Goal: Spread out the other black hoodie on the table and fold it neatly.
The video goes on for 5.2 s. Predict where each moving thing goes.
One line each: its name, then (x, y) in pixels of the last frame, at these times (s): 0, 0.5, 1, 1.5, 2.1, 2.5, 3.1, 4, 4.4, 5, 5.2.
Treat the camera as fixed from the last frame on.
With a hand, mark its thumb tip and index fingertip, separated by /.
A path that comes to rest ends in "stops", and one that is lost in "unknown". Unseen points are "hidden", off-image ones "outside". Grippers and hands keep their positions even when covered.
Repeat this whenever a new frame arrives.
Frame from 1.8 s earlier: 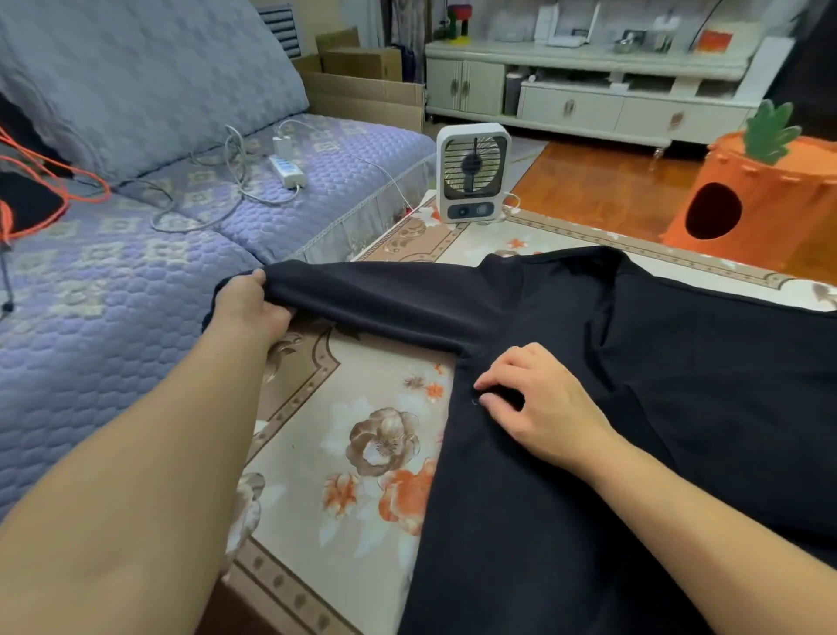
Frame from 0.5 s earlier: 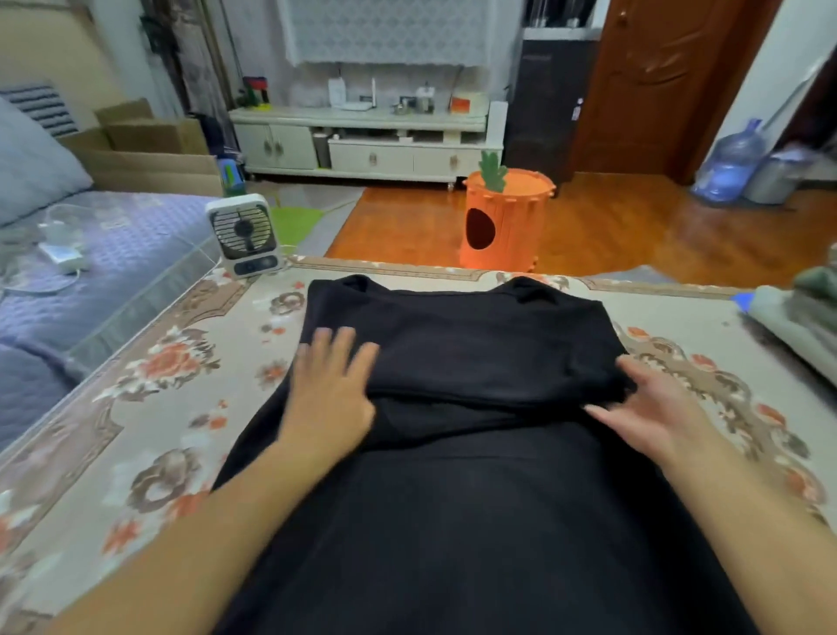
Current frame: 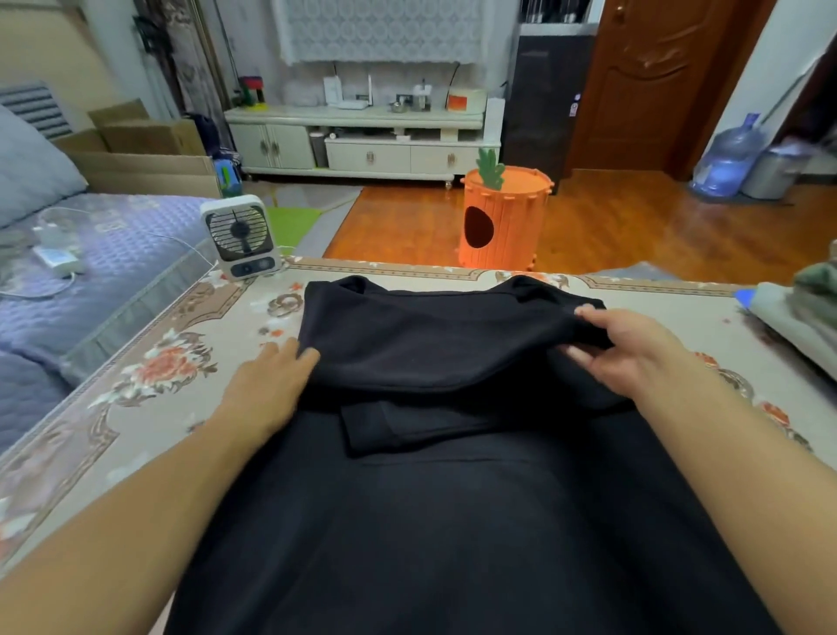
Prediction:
black hoodie: (458, 452) (454, 450) (460, 424) (442, 423) (438, 409) (451, 439) (434, 455) (471, 451) (449, 409) (469, 465) (485, 478)
left hand: (287, 385)/(308, 360) (330, 352)/(334, 318) (350, 321)/(339, 306) (348, 323)/(336, 307) (300, 303)/(293, 297) (279, 472)/(248, 447) (265, 340)/(258, 331) (298, 356)/(270, 355) (294, 298)/(280, 299) (412, 426)/(401, 387) (421, 457)/(401, 419)
right hand: (573, 316)/(573, 311) (599, 364)/(592, 385) (565, 265)/(566, 290) (423, 298)/(428, 293) (387, 322)/(395, 300) (397, 324)/(416, 290) (520, 312)/(561, 302) (531, 364)/(544, 383) (502, 311)/(521, 300) (549, 434)/(549, 389) (615, 486)/(611, 433)

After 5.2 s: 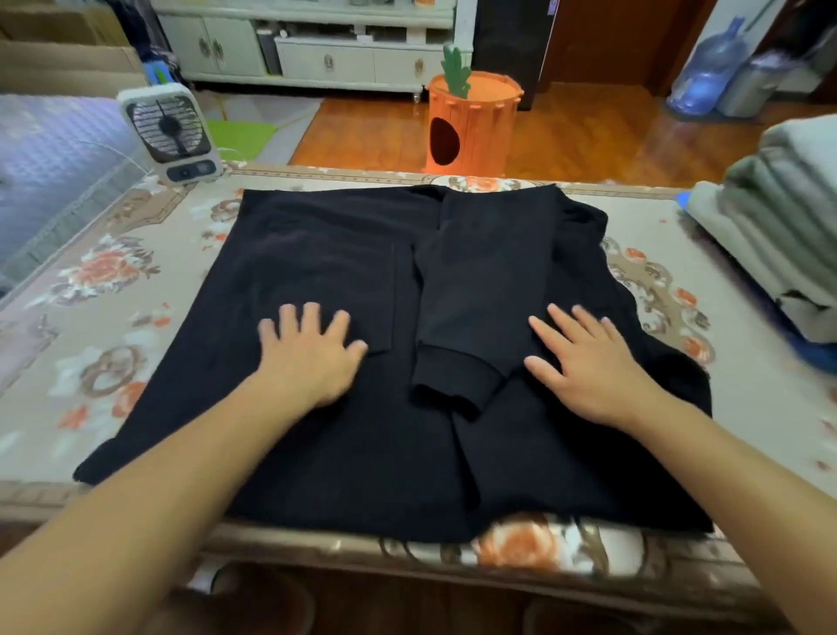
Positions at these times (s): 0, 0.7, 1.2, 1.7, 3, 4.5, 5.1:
black hoodie: (418, 354) (439, 367) (434, 371) (431, 383) (443, 343) (429, 348) (432, 358)
left hand: (360, 338)/(344, 309) (299, 510)/(340, 463) (154, 498)/(250, 433) (107, 481)/(156, 475) (476, 352)/(462, 322) (285, 375)/(284, 334) (276, 456)/(349, 401)
right hand: (527, 348)/(535, 312) (514, 521)/(496, 455) (589, 471)/(522, 421) (672, 433)/(594, 442) (578, 350)/(582, 359) (515, 375)/(516, 334) (604, 452)/(530, 382)

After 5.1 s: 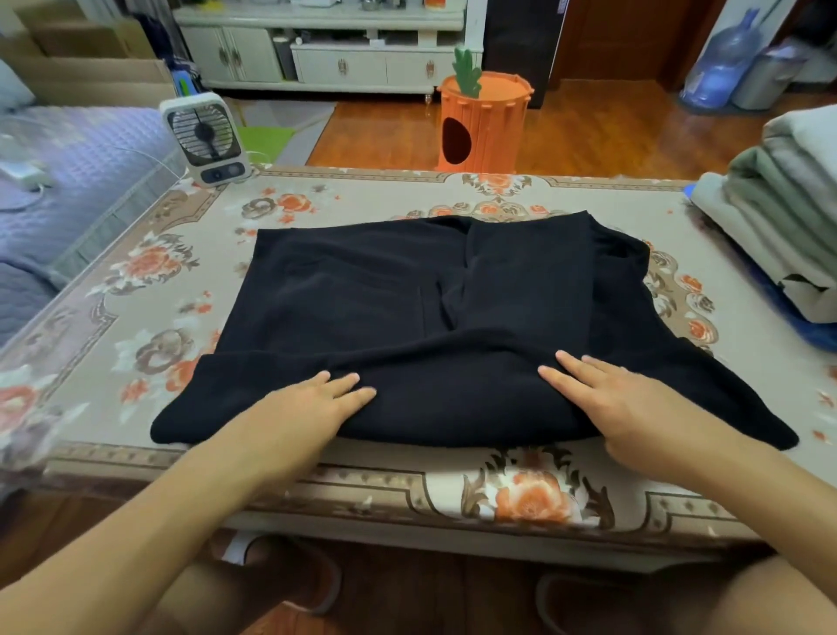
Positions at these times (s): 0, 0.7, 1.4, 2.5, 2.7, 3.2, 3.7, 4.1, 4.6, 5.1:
black hoodie: (451, 334) (459, 359) (458, 341) (473, 392) (473, 395) (448, 399) (446, 397) (457, 398) (464, 390) (470, 392)
left hand: (314, 421)/(377, 374) (424, 319)/(413, 286) (357, 244)/(332, 247) (352, 364)/(383, 308) (525, 336)/(527, 284) (536, 355)/(536, 317) (522, 313)/(526, 290) (506, 324)/(493, 290) (309, 373)/(316, 337) (268, 391)/(298, 351)
right hand: (609, 417)/(540, 356) (511, 292)/(508, 272) (534, 251)/(536, 236) (627, 355)/(598, 339) (629, 356)/(599, 342) (588, 279)/(599, 255) (602, 303)/(635, 282) (529, 312)/(546, 280) (508, 318)/(519, 279) (511, 362)/(488, 335)

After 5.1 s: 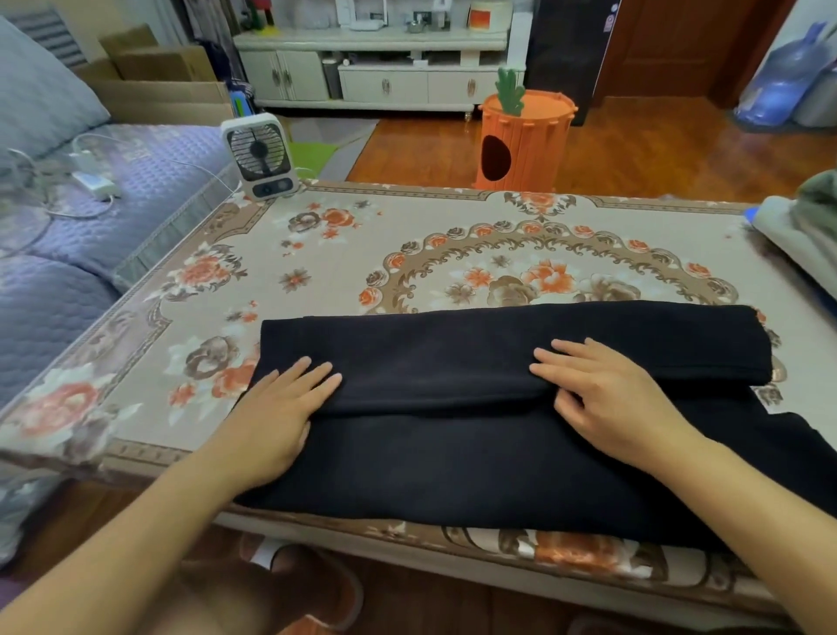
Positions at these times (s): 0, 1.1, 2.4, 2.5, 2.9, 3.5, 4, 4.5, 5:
black hoodie: (510, 419) (486, 424) (496, 422) (499, 422) (419, 398) (489, 411) (502, 404) (506, 396) (491, 389)
left hand: (308, 404)/(337, 365) (453, 416)/(448, 367) (301, 366)/(258, 375) (304, 370)/(265, 382) (178, 290)/(151, 287) (496, 265)/(479, 245) (464, 266)/(423, 246) (512, 320)/(489, 306) (448, 294)/(426, 284)
right hand: (555, 390)/(531, 361) (697, 397)/(702, 362) (484, 400)/(478, 360) (484, 399)/(478, 361) (478, 424)/(460, 368) (565, 437)/(549, 347) (595, 408)/(627, 433) (582, 392)/(597, 398) (596, 378)/(622, 398)

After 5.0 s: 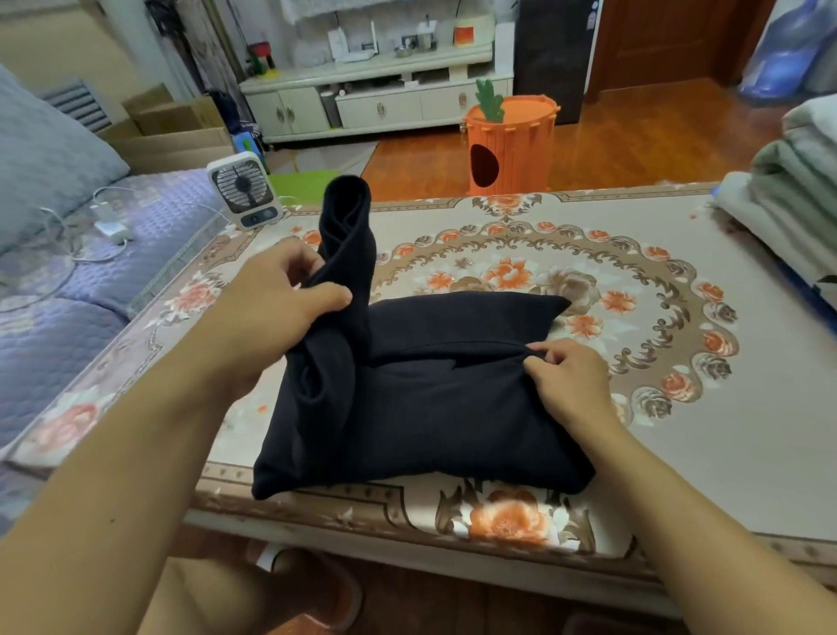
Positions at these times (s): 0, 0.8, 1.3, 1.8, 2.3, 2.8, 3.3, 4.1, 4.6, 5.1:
black hoodie: (412, 380) (436, 378) (439, 386) (424, 380) (425, 382) (451, 391) (449, 395) (483, 366) (480, 362) (590, 388)
left hand: (347, 295)/(327, 287) (513, 345)/(510, 343) (418, 371)/(405, 326) (418, 386)/(406, 341) (334, 453)/(299, 399) (399, 424)/(397, 366) (496, 410)/(489, 358) (445, 302)/(448, 301) (416, 376)/(370, 344) (513, 374)/(478, 355)
right hand: (533, 365)/(552, 382) (525, 361)/(543, 383) (542, 344)/(545, 344) (496, 332)/(519, 330) (524, 323)/(528, 329) (557, 352)/(572, 352) (461, 313)/(468, 282) (486, 270)/(488, 231) (520, 324)/(565, 278) (677, 344)/(728, 328)

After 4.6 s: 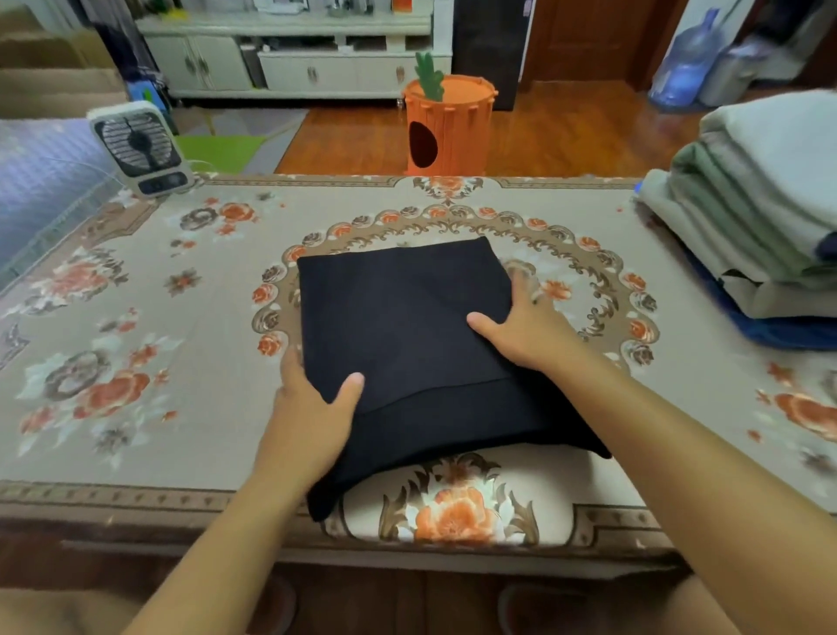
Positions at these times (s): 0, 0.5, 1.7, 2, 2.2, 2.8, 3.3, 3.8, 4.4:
black hoodie: (425, 354) (535, 378) (489, 361) (489, 360) (484, 365) (510, 346) outside outside outside
left hand: (358, 372)/(303, 337) (462, 368)/(424, 346) (411, 279)/(409, 304) (410, 260)/(396, 269) (401, 262)/(387, 274) (445, 245)/(448, 280) outside outside (822, 97)/(788, 83)
right hand: (467, 313)/(510, 267) (614, 334)/(656, 317) (568, 294)/(586, 292) (564, 276)/(569, 278) (562, 271)/(590, 270) (597, 252)/(609, 265) outside outside outside

